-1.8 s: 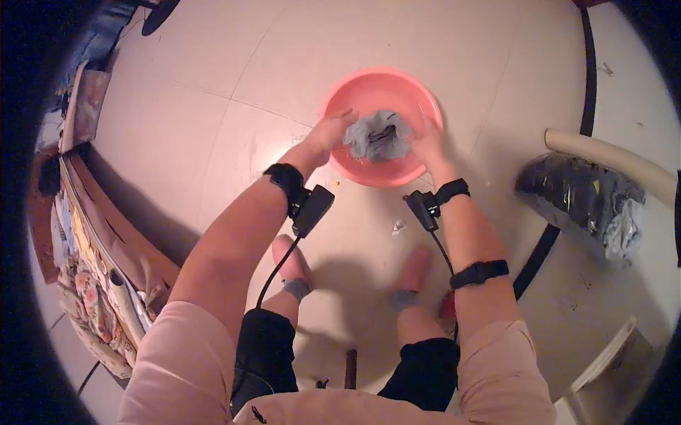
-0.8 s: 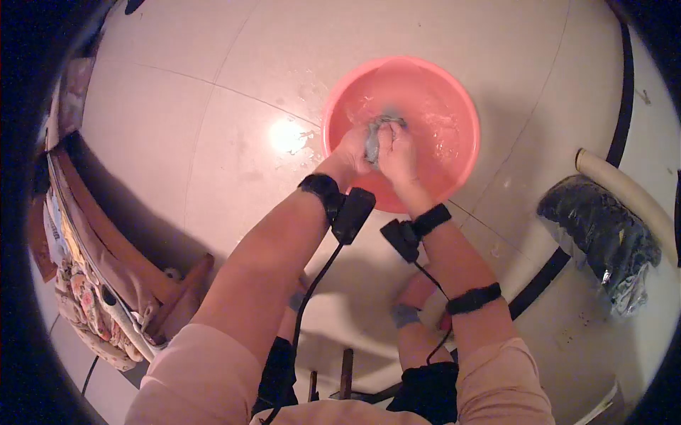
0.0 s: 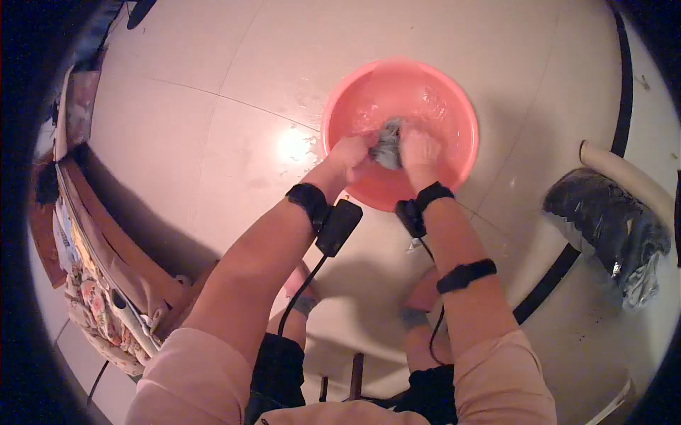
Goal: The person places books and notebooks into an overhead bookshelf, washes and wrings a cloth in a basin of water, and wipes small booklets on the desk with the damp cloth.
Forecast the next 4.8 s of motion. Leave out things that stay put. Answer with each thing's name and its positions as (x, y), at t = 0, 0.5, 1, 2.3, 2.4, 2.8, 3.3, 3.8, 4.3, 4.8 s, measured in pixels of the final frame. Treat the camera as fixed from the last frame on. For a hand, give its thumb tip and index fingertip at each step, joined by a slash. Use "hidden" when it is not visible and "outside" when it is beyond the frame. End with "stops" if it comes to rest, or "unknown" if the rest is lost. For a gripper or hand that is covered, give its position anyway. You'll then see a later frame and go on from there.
grey cloth: (388, 145) (394, 146) (400, 158) hidden hidden (387, 231) (382, 375) hidden hidden outside
left hand: (375, 132)/(384, 127) (387, 125)/(398, 128) (411, 117)/(421, 143) (417, 180)/(399, 170) (424, 192)/(401, 179) (403, 336)/(362, 272) (353, 395)/(366, 372) unknown
right hand: (397, 129)/(409, 126) (399, 120)/(397, 125) (407, 119)/(407, 110) (430, 123)/(426, 113) (438, 127)/(435, 118) (447, 164)/(431, 173) (454, 395)/(470, 343) unknown

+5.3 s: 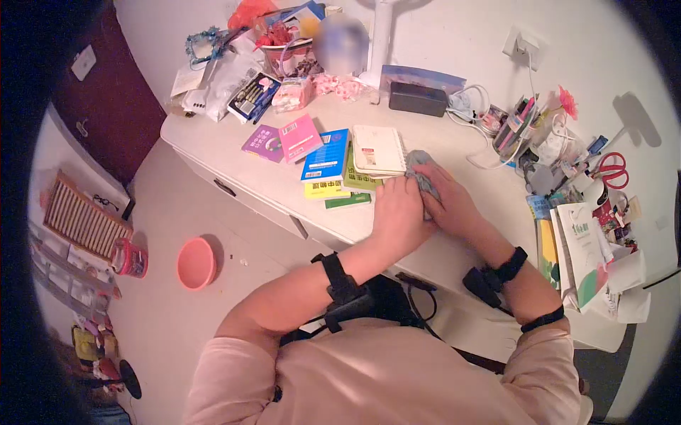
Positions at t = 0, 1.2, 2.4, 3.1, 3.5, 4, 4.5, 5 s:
grey cloth: (422, 175) (431, 160) (483, 151) (507, 157) (500, 154) (425, 170) (445, 170) (489, 146)
orange-yellow booklet: hidden (428, 192) (476, 184) (482, 143) stops
white spiral notebook with red label: (378, 149) (378, 149) (378, 149) (378, 149) (398, 152) (422, 217) (430, 202) (438, 181)
left hand: (429, 215)/(415, 182) (432, 209)/(410, 159) (446, 175)/(465, 185) (419, 167)/(404, 114) (405, 133)/(405, 118) (425, 228)/(428, 217) (430, 226)/(431, 217) (411, 157)/(401, 162)
right hand: (425, 191)/(419, 165) (440, 175)/(430, 155) (482, 157)/(481, 138) (524, 155)/(528, 140) (517, 150)/(521, 134) (427, 197)/(409, 180) (455, 183)/(444, 166) (498, 154)/(502, 135)

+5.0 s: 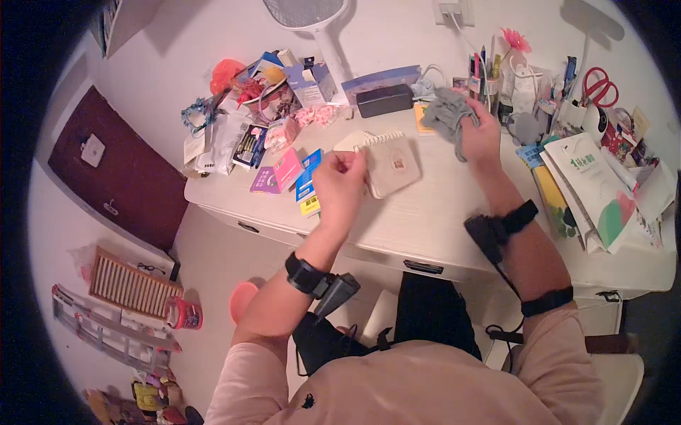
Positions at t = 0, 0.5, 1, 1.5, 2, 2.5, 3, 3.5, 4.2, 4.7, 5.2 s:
grey cloth: (447, 115) (388, 162) (387, 172) (393, 169) (401, 139) (444, 115) (443, 140) (438, 130) (412, 163) (413, 164) (398, 134)
white spiral notebook with red label: (389, 164) (395, 202) (403, 78) (443, 121) stops
cream spiral notebook: (350, 141) (350, 141) (363, 147) (370, 150) (384, 154) (410, 162) (413, 136) (384, 109) (442, 104) stops
blue booklet: (308, 176) (308, 176) (308, 176) (308, 176) (308, 176) (308, 176) (308, 176) (308, 176) (312, 177) (310, 178) (373, 147)
left hand: (363, 152)/(358, 159) (378, 182)/(382, 184) (391, 76)/(380, 65) (374, 148)/(342, 128) (400, 131)/(405, 132) (389, 140)/(396, 134) (387, 128)/(396, 122) (369, 111)/(367, 112) (324, 177)/(306, 159) (312, 197)/(300, 179) (361, 150)/(366, 139)
right hand: (458, 118)/(455, 99) (402, 174)/(388, 154) (406, 176)/(394, 165) (409, 173)/(397, 162) (410, 150)/(400, 120) (451, 124)/(450, 110) (439, 120)/(413, 112) (457, 113)/(444, 108) (422, 143)/(412, 146) (424, 148)/(414, 148) (413, 135)/(401, 114)

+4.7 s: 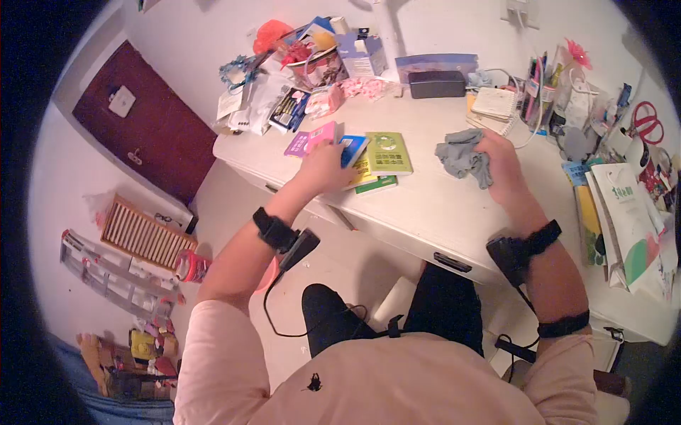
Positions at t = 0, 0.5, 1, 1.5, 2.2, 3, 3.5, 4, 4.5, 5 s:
grey cloth: (464, 155) (459, 121) (495, 112) (497, 137) (489, 111) (458, 154) (479, 119) (496, 111) (468, 171) (517, 116)
blue booklet: (352, 150) (441, 128) (497, 152) (481, 124) (477, 109) (539, 121) stops
olive green booklet: (388, 153) (388, 153) (388, 153) (388, 153) (388, 153) (388, 153) (443, 120) (476, 139) (477, 127) (428, 113)
left hand: (351, 171)/(340, 149) (416, 130)/(422, 120) (454, 149)/(464, 135) (455, 116)/(459, 119) (445, 107)/(438, 103) (398, 150)/(380, 119) (430, 104)/(432, 108) (454, 122)/(467, 116) (445, 105)/(464, 109) (404, 102)/(412, 106)
right hand: (477, 141)/(467, 139) (475, 126)/(464, 102) (505, 121)/(503, 100) (496, 114)/(469, 100) (493, 127)/(495, 110) (465, 141)/(467, 133) (479, 129)/(483, 109) (502, 120)/(500, 110) (492, 119)/(465, 106) (535, 105)/(519, 83)

